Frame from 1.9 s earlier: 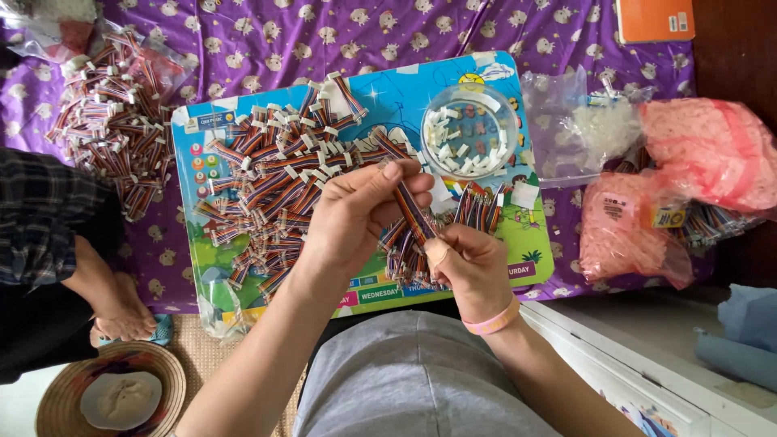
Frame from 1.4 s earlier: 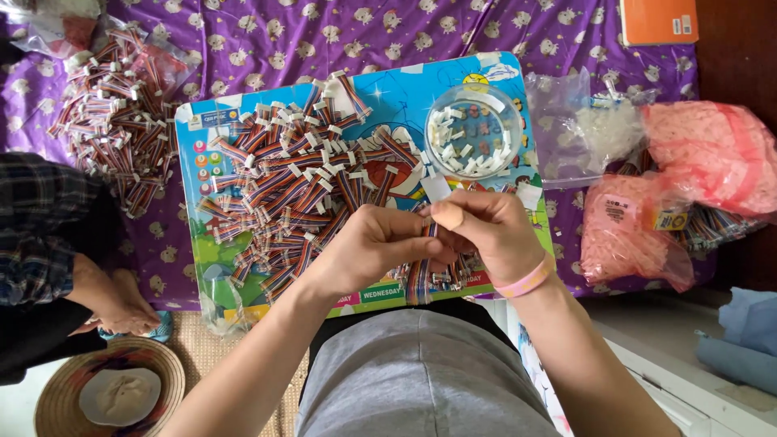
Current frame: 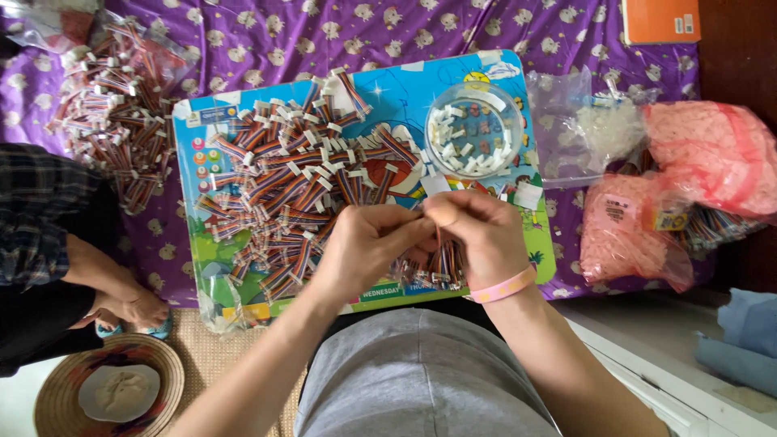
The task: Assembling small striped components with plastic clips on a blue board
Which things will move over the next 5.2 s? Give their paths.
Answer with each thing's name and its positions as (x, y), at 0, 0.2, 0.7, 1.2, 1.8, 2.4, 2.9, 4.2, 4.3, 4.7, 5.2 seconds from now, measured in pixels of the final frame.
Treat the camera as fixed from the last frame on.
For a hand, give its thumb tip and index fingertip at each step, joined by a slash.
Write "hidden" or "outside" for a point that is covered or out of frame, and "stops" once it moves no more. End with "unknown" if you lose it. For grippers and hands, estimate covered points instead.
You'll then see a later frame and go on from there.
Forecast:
striped ribbon cable: (413, 233) (416, 234) (413, 233) (418, 230) (394, 216) (398, 239) (382, 257) (373, 262) (373, 263) (378, 262) (372, 259)
white plastic connector clip: hidden hidden hidden hidden (444, 223) (430, 232) (435, 245) (429, 258) (429, 258) (427, 253) (424, 253)
left hand: (431, 226)/(434, 239) (423, 228)/(432, 235) (429, 227)/(437, 231) (417, 253)/(430, 247) (406, 210)/(413, 213) (420, 241)/(430, 240) (418, 255)/(422, 258) (415, 266)/(421, 271) (416, 267)/(420, 272) (412, 259)/(416, 263) (412, 257)/(410, 268)
right hand: (429, 202)/(429, 202) (423, 201)/(422, 217) (422, 198)/(421, 210) (425, 182)/(425, 192) (443, 206)/(424, 183) (438, 229)/(427, 212) (447, 248)/(433, 237) (439, 262)/(428, 248) (438, 263)/(427, 250) (436, 257)/(426, 244) (433, 253)/(422, 244)

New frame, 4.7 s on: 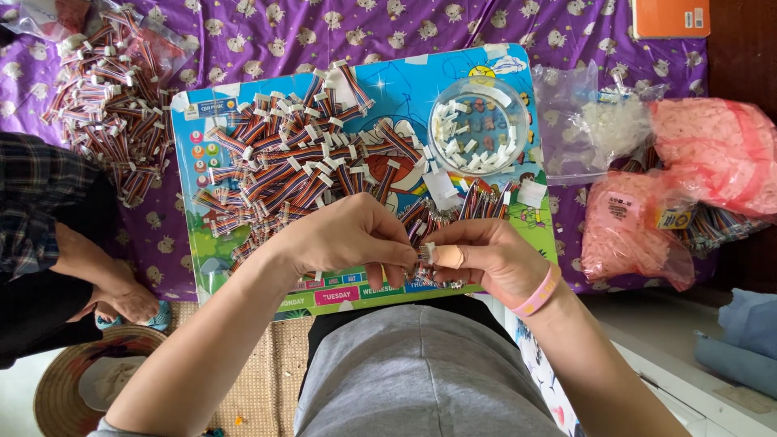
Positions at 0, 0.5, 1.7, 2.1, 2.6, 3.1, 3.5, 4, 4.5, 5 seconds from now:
striped ribbon cable: (379, 262) (373, 260) (383, 240) (383, 237) (386, 235) (393, 229) (401, 222) (375, 152) stops
white plastic connector clip: (429, 252) (426, 252) (423, 239) (422, 231) (422, 236) (426, 232) (432, 225) hidden hidden hidden
left hand: (414, 260)/(418, 264) (414, 258)/(412, 269) (410, 234)/(413, 251) (413, 236)/(419, 253) (411, 230)/(411, 240) (420, 229)/(417, 242) (423, 229)/(418, 237) (399, 163)/(399, 150) (429, 208)/(429, 203) (430, 257)/(439, 233)
right hand: (438, 257)/(428, 244) (435, 253)/(424, 243) (423, 241)/(423, 231) (425, 234)/(424, 225) (420, 239)/(421, 230) (426, 236)/(426, 225) (433, 226)/(433, 219) (474, 227)/(484, 237) (451, 215)/(471, 227) (458, 222)/(469, 232)

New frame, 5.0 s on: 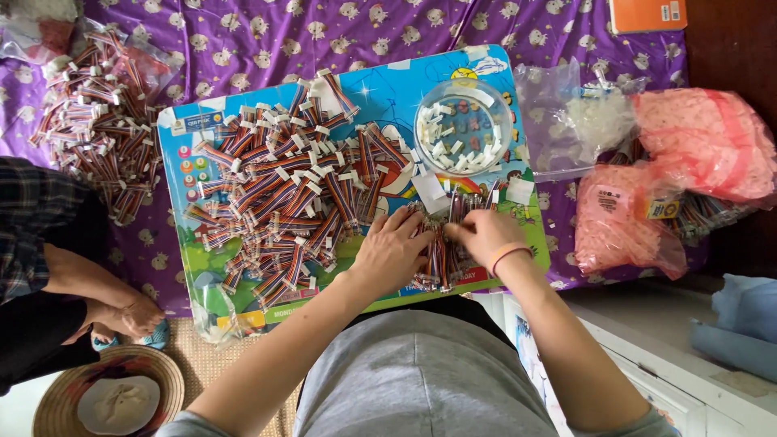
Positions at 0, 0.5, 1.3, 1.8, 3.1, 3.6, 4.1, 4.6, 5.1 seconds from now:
striped ribbon cable: hidden (445, 213) (442, 233) (452, 213) (403, 207) (408, 260) (398, 266) (384, 227) (390, 252)
white plastic connector clip: hidden hidden hidden hidden hidden hidden hidden (431, 221) (423, 245)
left hand: (424, 260)/(431, 236) (415, 260)/(424, 238) (414, 260)/(422, 239) (415, 260)/(422, 239) (409, 199)/(422, 214) (441, 242)/(428, 275) (426, 245)/(424, 268) (404, 218)/(414, 231) (419, 254)/(425, 264)
right hand: (450, 224)/(462, 233) (455, 230)/(457, 234) (445, 237)/(451, 234) (442, 221)/(447, 221) (413, 245)/(419, 257) (423, 213)/(417, 226) (411, 220)/(402, 224) (440, 224)/(416, 177) (430, 248)/(420, 234)

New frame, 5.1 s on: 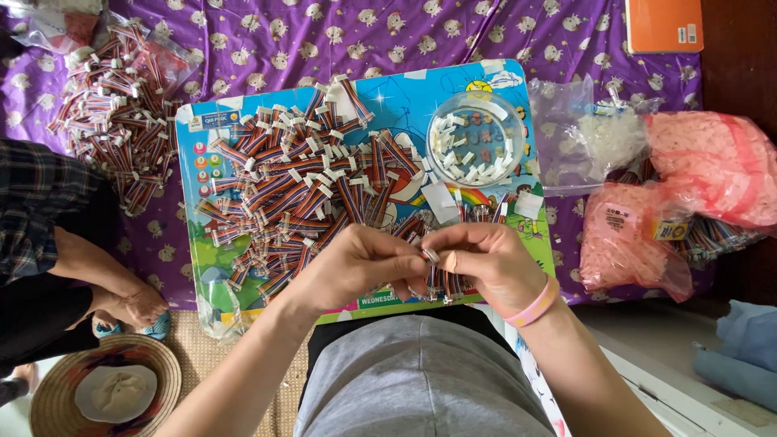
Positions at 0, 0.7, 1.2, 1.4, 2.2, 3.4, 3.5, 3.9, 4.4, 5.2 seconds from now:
striped ribbon cable: (398, 260) (385, 269) (368, 278) (366, 278) (386, 258) (383, 255) (386, 249) (381, 251) (386, 235) (373, 234)
white plastic connector clip: (431, 255) (430, 254) (428, 260) (426, 261) (421, 254) (418, 246) (415, 246) (410, 252) (420, 238) (398, 238)
left hand: (427, 264)/(433, 274) (412, 271)/(419, 279) (411, 276)/(416, 281) (410, 275)/(414, 279) (411, 263)/(414, 274) (398, 253)/(404, 269) (400, 249)/(403, 271) (395, 245)/(399, 261) (410, 236)/(402, 231) (386, 239)/(382, 244)
right hand: (438, 258)/(429, 244) (443, 256)/(430, 249) (437, 263)/(424, 253) (433, 267)/(423, 255) (423, 256)/(421, 248) (420, 250)/(420, 241) (415, 248)/(413, 240) (408, 254)/(409, 248) (422, 242)/(420, 235) (407, 242)/(402, 234)

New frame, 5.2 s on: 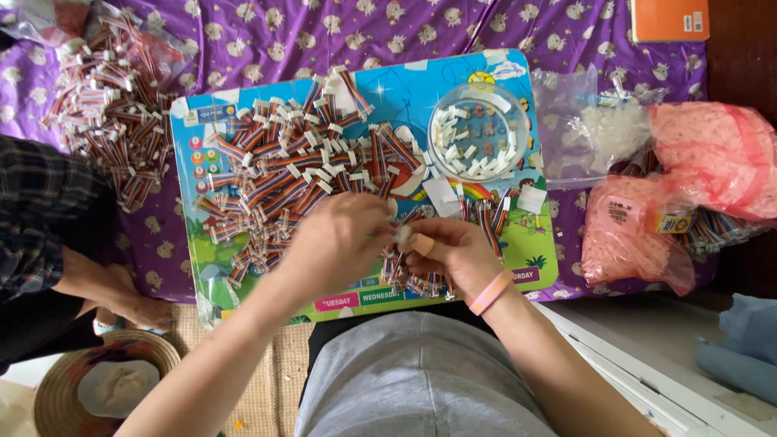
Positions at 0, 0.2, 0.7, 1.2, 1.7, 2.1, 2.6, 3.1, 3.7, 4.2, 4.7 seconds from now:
striped ribbon cable: (376, 231) (294, 211) hidden hidden hidden hidden hidden hidden hidden hidden hidden
handful of white connector clips: hidden hidden hidden hidden hidden hidden (473, 190) (485, 203) (459, 244) (474, 227) (489, 210)
left hand: (390, 235)/(386, 241) (315, 210)/(308, 216) (391, 160)/(384, 159) (426, 194)/(418, 155) (436, 198)/(440, 178) (427, 187)/(433, 177) (486, 200)/(490, 184) (462, 205)/(471, 198) (455, 231)/(452, 223) (381, 247)/(372, 249) (404, 250)/(395, 256)
right hand: (411, 238)/(406, 230) (423, 213)/(414, 206) (410, 212)/(411, 197) (469, 206)/(478, 197) (443, 205)/(451, 197) (448, 207)/(454, 193) (475, 187)/(473, 179) (495, 166)/(482, 181) (448, 215)/(445, 226) (443, 206)/(440, 196) (492, 191)/(479, 190)

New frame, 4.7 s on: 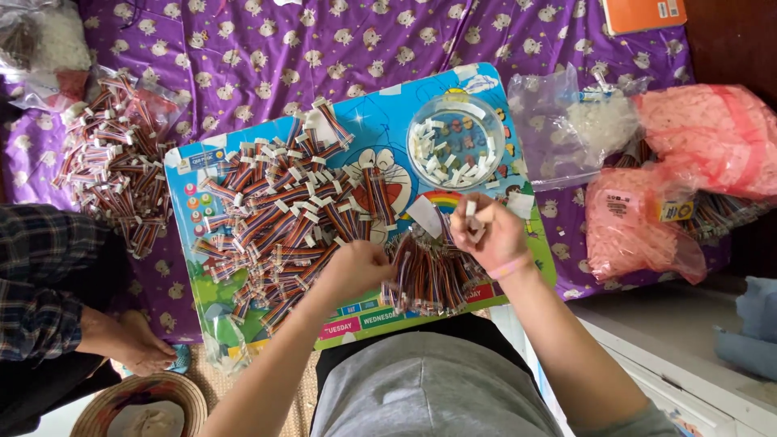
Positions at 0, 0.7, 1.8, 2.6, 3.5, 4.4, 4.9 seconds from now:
striped ribbon cable: (391, 261) (423, 247) (410, 254) (381, 272) (345, 290) stops
white plastic connector clip: (471, 209) hidden hidden (412, 263) (411, 268) stops
handful of white connector clips: (474, 225) (433, 278) hidden hidden hidden hidden hidden
left hand: (396, 272)/(389, 279) (409, 219)/(425, 234) (421, 247)/(428, 259) (402, 278)/(412, 281) (391, 284)/(397, 286) stops
right hand: (474, 206)/(460, 207) (427, 266)/(427, 280) (423, 229)/(416, 231) (425, 262)/(410, 255) (422, 274)/(409, 260) (413, 273)/(406, 261) (414, 276)/(407, 267)

